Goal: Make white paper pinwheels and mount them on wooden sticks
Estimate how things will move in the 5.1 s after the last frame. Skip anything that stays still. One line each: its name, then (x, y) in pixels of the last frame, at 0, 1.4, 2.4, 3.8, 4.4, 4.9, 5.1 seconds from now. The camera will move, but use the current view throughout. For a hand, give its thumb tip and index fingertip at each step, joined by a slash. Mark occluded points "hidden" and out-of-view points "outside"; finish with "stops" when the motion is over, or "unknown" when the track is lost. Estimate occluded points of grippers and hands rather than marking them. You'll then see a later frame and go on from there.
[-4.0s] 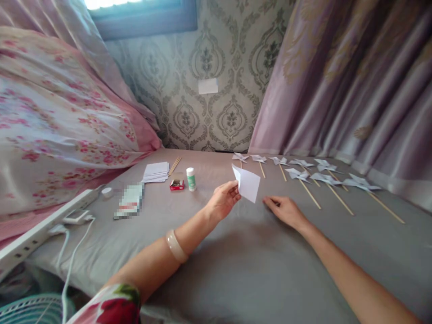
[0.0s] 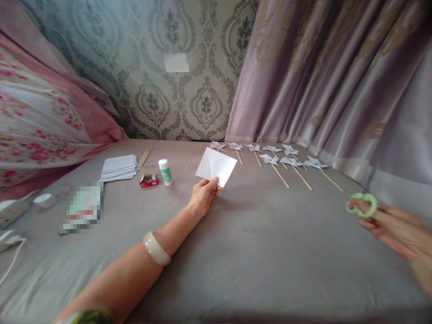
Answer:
white paper square: (216, 167) (226, 155) (227, 157) (227, 156) (229, 162) (227, 164) (226, 164)
green-handled scissors: (362, 204) (242, 194) (241, 193) (239, 194) stops
left hand: (221, 178)/(215, 183) (232, 167)/(226, 174) (233, 169)/(228, 176) (232, 170)/(228, 176) (234, 174)/(230, 181) (226, 171)/(221, 180) (226, 172)/(221, 180)
right hand: (337, 200)/(339, 203) (233, 195)/(236, 207) (233, 194)/(236, 207) (228, 198)/(237, 208) stops

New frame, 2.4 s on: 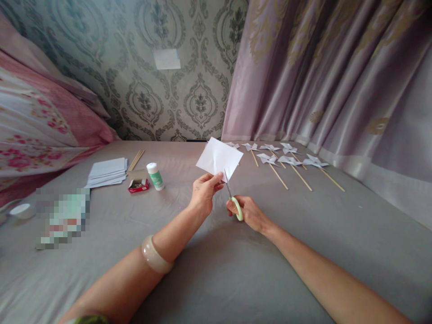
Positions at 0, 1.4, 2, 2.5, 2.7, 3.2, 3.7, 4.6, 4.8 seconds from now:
white paper square: (219, 159) (219, 158) (222, 164) (220, 167) (219, 167) (219, 167) (219, 167) (217, 176) (218, 172)
green-handled scissors: (234, 200) (233, 201) (232, 199) (231, 200) (231, 200) (231, 201) (231, 200) (238, 166) (239, 163)
left hand: (226, 172)/(221, 180) (225, 174)/(221, 180) (228, 178)/(223, 185) (219, 175)/(214, 184) (219, 176)/(214, 184) (218, 176)/(213, 185) (218, 176)/(214, 185) (210, 172)/(210, 176) (207, 169)/(209, 172)
right hand: (225, 200)/(231, 213) (221, 204)/(231, 214) (221, 202)/(231, 213) (221, 203)/(232, 215) (221, 203)/(232, 215) (221, 204)/(232, 214) (221, 202)/(231, 215) (225, 173)/(234, 178) (227, 169)/(234, 176)

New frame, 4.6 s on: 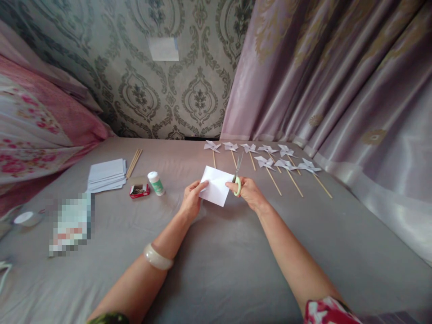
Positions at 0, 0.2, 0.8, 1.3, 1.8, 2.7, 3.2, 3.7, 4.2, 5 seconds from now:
white paper square: (217, 185) (218, 182) (211, 172) (203, 167) (205, 165) (205, 164) (208, 165) (214, 169) stops
green-handled scissors: (238, 177) (239, 175) (240, 175) (219, 197) (219, 198) (218, 198) (219, 198) (221, 195) stops
right hand: (225, 184)/(233, 188) (227, 181)/(233, 186) (229, 177)/(229, 187) (214, 196)/(214, 212) (212, 199)/(217, 212) (209, 201)/(217, 212) (210, 200)/(218, 211) (212, 198)/(218, 208) stops

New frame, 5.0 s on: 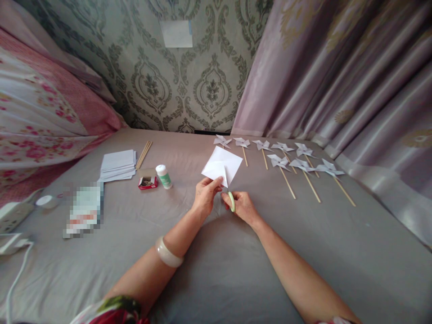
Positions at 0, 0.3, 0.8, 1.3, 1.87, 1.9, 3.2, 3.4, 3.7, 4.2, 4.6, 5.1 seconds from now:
white paper square: (222, 166) (222, 166) (211, 158) (225, 176) (227, 177) (228, 177) (213, 157) (214, 158) (215, 159) (216, 158) (217, 157) (222, 161)
green-handled scissors: (229, 193) (229, 193) (239, 186) (251, 181) (248, 182) (248, 182) (226, 198) (226, 196) (227, 196) stops
left hand: (224, 178)/(219, 183) (222, 177)/(219, 180) (207, 168)/(204, 170) (216, 176)/(214, 174) (218, 175)/(216, 174) (219, 174)/(217, 174) (217, 171)/(214, 174) (218, 172)/(215, 174) (219, 173)/(217, 175) (219, 173)/(217, 176) (220, 173)/(217, 176) (225, 177)/(222, 180)
right hand: (220, 195)/(227, 207) (219, 196)/(226, 207) (229, 187)/(228, 193) (242, 178)/(239, 187) (236, 184)/(243, 191) (237, 183)/(243, 191) (217, 198)/(224, 210) (217, 198)/(224, 210) (217, 198)/(225, 210) (217, 198)/(226, 209) (218, 199)/(226, 210) (220, 196)/(227, 206)

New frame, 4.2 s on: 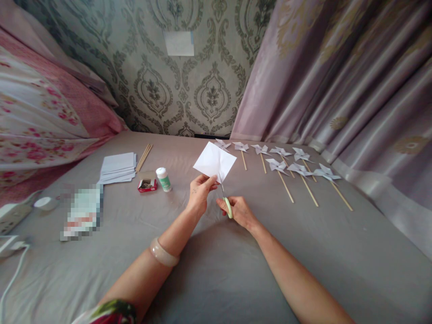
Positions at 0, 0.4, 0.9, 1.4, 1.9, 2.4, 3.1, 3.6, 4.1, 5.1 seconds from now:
white paper square: (215, 162) (216, 161) (221, 165) (224, 166) (223, 165) (223, 166) (219, 168) (225, 178) (230, 178) (214, 160)
green-handled scissors: (226, 199) (226, 199) (228, 197) (230, 195) (229, 195) (229, 195) (250, 185) (250, 183) (249, 185) (224, 200)
left hand: (219, 176)/(216, 180) (219, 176)/(216, 179) (224, 181)/(221, 183) (225, 182)/(223, 185) (226, 181)/(223, 185) (225, 181)/(222, 186) (215, 177)/(213, 177) (216, 179)/(216, 183) (219, 177)/(217, 182) (217, 174)/(213, 180)
right hand: (216, 201)/(225, 212) (217, 202)/(225, 213) (219, 199)/(226, 210) (220, 198)/(227, 209) (220, 198)/(226, 209) (220, 198)/(227, 209) (241, 182)/(237, 190) (237, 185)/(240, 192) (237, 186)/(243, 193) (214, 203)/(222, 212)

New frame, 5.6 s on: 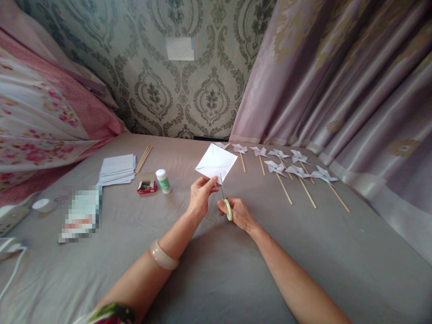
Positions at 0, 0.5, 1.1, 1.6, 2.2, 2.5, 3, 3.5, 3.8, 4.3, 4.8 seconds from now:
white paper square: (217, 163) (217, 163) (217, 162) (222, 165) (226, 168) (226, 168) (223, 169) (222, 171) (218, 170) (221, 172) (225, 177)
green-handled scissors: (225, 201) (226, 200) (226, 200) (228, 199) (230, 197) (229, 196) (229, 197) (228, 198) (236, 225) (301, 233) (264, 215)
left hand: (219, 178)/(216, 182) (219, 178)/(216, 183) (220, 178)/(217, 183) (223, 181)/(220, 185) (227, 184)/(224, 190) (226, 184)/(224, 190) (223, 183)/(220, 188) (214, 180)/(210, 185) (211, 178)/(208, 184) (214, 180)/(211, 185) (219, 183)/(213, 187)
right hand: (216, 202)/(223, 214) (216, 202)/(224, 214) (218, 203)/(225, 214) (219, 201)/(225, 211) (221, 199)/(227, 208) (220, 199)/(227, 209) (219, 199)/(227, 210) (217, 199)/(225, 212) (229, 236)/(246, 239) (290, 239)/(313, 252) (263, 221)/(269, 227)

